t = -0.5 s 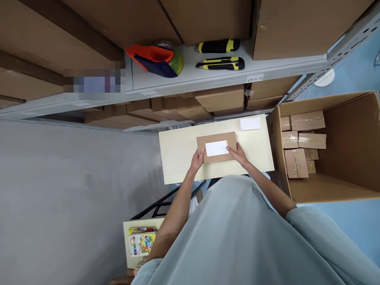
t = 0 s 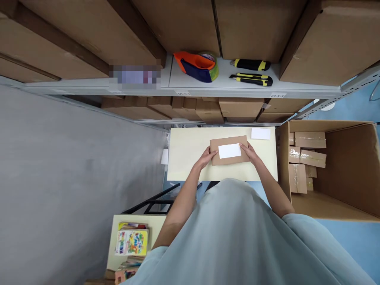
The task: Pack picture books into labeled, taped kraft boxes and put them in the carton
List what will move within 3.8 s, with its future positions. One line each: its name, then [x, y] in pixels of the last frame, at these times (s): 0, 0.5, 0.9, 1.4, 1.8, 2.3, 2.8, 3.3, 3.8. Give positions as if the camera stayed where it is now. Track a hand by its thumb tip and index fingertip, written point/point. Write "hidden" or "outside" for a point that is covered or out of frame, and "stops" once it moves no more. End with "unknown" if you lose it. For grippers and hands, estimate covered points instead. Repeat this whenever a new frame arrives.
small labeled, taped kraft box: [229, 150] [223, 153] [222, 157] [220, 158] [221, 159] [222, 159] [223, 156] [222, 152] [224, 157]
left hand: [217, 150]/[214, 145] [203, 145]/[209, 144] [208, 157]/[207, 149] [207, 152]/[203, 160] [212, 155]/[206, 159] [210, 155]/[211, 157] [208, 154]/[205, 148] [206, 156]/[205, 148] [213, 162]/[209, 155]
right hand: [240, 143]/[240, 141] [247, 147]/[241, 143] [238, 160]/[243, 150] stops

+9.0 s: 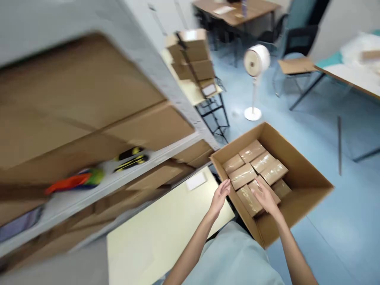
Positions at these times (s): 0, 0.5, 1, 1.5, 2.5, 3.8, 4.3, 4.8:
yellow and white picture book: hidden outside outside outside outside outside outside [126, 271]
left hand: [231, 188]/[229, 180] outside outside unknown
right hand: [252, 190]/[253, 179] [152, 279]/[147, 255] outside outside outside outside outside outside/[135, 284]

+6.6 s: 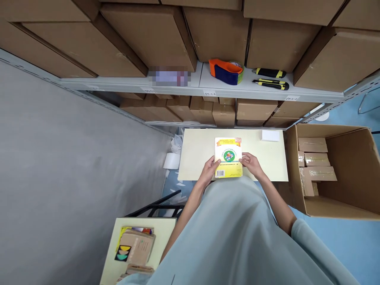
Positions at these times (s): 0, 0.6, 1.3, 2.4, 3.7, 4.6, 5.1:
left hand: [222, 160]/[224, 156] [225, 158]/[225, 152] [218, 158]/[216, 152] [233, 170]/[233, 163] [223, 161]/[223, 158] [220, 163]/[221, 159] [219, 162]/[217, 159]
right hand: [238, 159]/[240, 155] [234, 158]/[236, 153] [239, 158]/[235, 155] [224, 160]/[227, 154] [228, 160]/[229, 152] [239, 162]/[235, 156] [236, 161]/[236, 159]

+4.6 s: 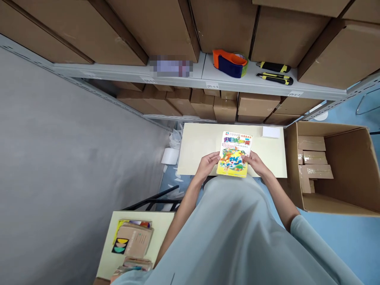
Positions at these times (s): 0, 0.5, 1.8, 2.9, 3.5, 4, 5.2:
yellow and white picture book: [234, 154] [233, 152] [212, 153] [191, 137] [191, 141] stops
translucent wrapping sheet: hidden hidden hidden hidden [196, 155] [194, 163] [228, 157]
left hand: [221, 157]/[222, 153] [220, 155]/[218, 153] [201, 157]/[200, 153] [181, 147]/[182, 141] [177, 159]/[178, 160] [168, 159]/[169, 159] [220, 158]/[221, 156]
right hand: [241, 156]/[237, 151] [238, 155]/[237, 153] [222, 153]/[223, 149] [202, 144]/[204, 142] [211, 158]/[212, 157] [216, 157]/[217, 159] [270, 160]/[270, 162]

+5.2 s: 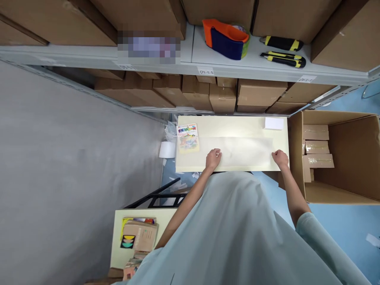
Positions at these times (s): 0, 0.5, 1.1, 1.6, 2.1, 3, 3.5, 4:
yellow and white picture book: [188, 138] [187, 137] [190, 128] stops
translucent wrapping sheet: [229, 152] [221, 151] [221, 151] [218, 146] [226, 146] [219, 150] [220, 148] [226, 151]
left hand: [220, 153]/[221, 151] [182, 140]/[180, 136] [184, 129]/[184, 123] [219, 163]/[217, 154] [225, 160]/[222, 153] [189, 153]/[186, 149] [193, 153]/[194, 154] [203, 157]/[205, 152]
right hand: [272, 154]/[273, 156] [202, 140]/[202, 137] [196, 132]/[198, 127] [237, 159]/[239, 148] [254, 159]/[251, 153] [223, 150]/[224, 148] [230, 152]/[232, 151] [237, 154]/[238, 152]

